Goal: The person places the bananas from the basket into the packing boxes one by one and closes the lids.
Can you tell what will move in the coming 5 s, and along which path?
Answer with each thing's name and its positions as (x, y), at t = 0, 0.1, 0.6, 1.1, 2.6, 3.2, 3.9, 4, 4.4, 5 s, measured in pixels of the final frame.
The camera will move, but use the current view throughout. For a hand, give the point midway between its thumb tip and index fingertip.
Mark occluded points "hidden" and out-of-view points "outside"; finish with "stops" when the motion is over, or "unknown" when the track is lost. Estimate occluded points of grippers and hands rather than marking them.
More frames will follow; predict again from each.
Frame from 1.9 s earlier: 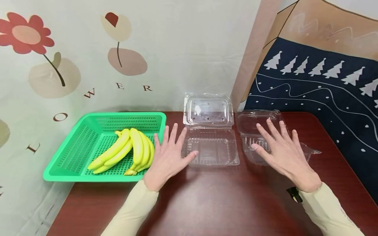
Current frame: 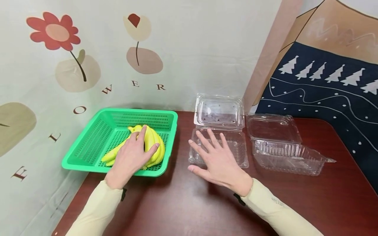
yellow banana bunch: (152, 147) (152, 147) (152, 147) (155, 143) (156, 136) (165, 129) (199, 135) (204, 137) (219, 140) (223, 142)
left hand: (145, 135) (145, 135) (148, 138) (153, 140) (150, 137) (159, 133) (189, 138) (194, 140) (210, 143) (216, 144)
right hand: (184, 154) (179, 156) (165, 163) (161, 166) (173, 166) (201, 162) (220, 169) (222, 170) (227, 172) (231, 173)

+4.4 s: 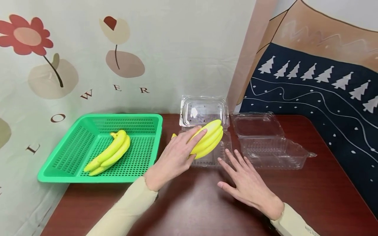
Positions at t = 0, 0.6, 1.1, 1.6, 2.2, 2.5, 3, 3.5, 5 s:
yellow banana bunch: (204, 140) (208, 142) (210, 144) (209, 146) (209, 148) (209, 148) (209, 149) (206, 150) (206, 150)
left hand: (195, 143) (201, 144) (204, 145) (203, 145) (202, 147) (203, 147) (206, 146) (199, 139) (177, 119)

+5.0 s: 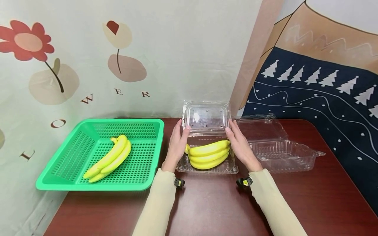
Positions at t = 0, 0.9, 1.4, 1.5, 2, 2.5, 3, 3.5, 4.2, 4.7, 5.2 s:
clear plastic clamshell box with vented lid: (207, 140) (207, 140) (207, 139) (207, 139) (207, 141) (208, 144) (208, 148) (208, 153) stops
left hand: (179, 123) (178, 122) (177, 123) (177, 123) (173, 125) (170, 128) (168, 131) (169, 135) (171, 141) (172, 145) (173, 147)
right hand: (224, 124) (225, 121) (228, 121) (228, 122) (229, 124) (231, 128) (233, 132) (236, 136) (234, 143) (232, 149) (230, 152)

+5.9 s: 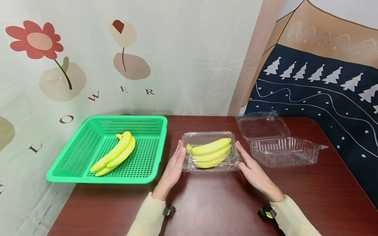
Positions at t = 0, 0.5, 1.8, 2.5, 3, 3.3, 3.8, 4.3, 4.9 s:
left hand: (178, 144) (177, 149) (178, 158) (179, 156) (179, 155) (179, 156) (179, 156) (178, 154) (178, 152)

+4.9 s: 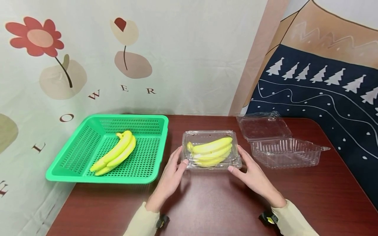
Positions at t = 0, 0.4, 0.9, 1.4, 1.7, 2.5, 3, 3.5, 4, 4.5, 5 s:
yellow banana bunch: (210, 152) (210, 150) (208, 145) (206, 142) stops
clear plastic clamshell box with vented lid: (211, 150) (210, 148) (208, 144) (206, 140) stops
left hand: (179, 152) (180, 152) (178, 146) (178, 141) (178, 141) (183, 147) (183, 148) (170, 143) (151, 140) (140, 138) (131, 137)
right hand: (228, 156) (227, 154) (224, 148) (223, 144) (223, 144) (224, 146) (221, 147) (207, 152) (186, 159) (162, 169) (150, 175)

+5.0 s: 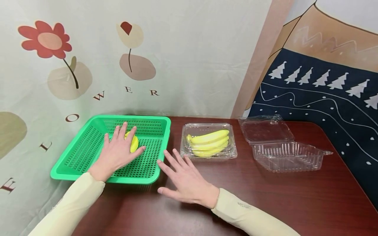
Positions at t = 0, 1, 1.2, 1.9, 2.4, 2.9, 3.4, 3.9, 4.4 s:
yellow banana bunch: (122, 149) (122, 150) (123, 150) (120, 149) (120, 145) (130, 141) (148, 137) (175, 137) (202, 136)
left hand: (134, 137) (129, 144) (128, 144) (124, 144) (122, 142) (130, 140) (146, 138) (173, 138) (197, 139)
right hand: (152, 175) (149, 178) (149, 179) (150, 179) (155, 177) (175, 171) (200, 165) (229, 161) (262, 154)

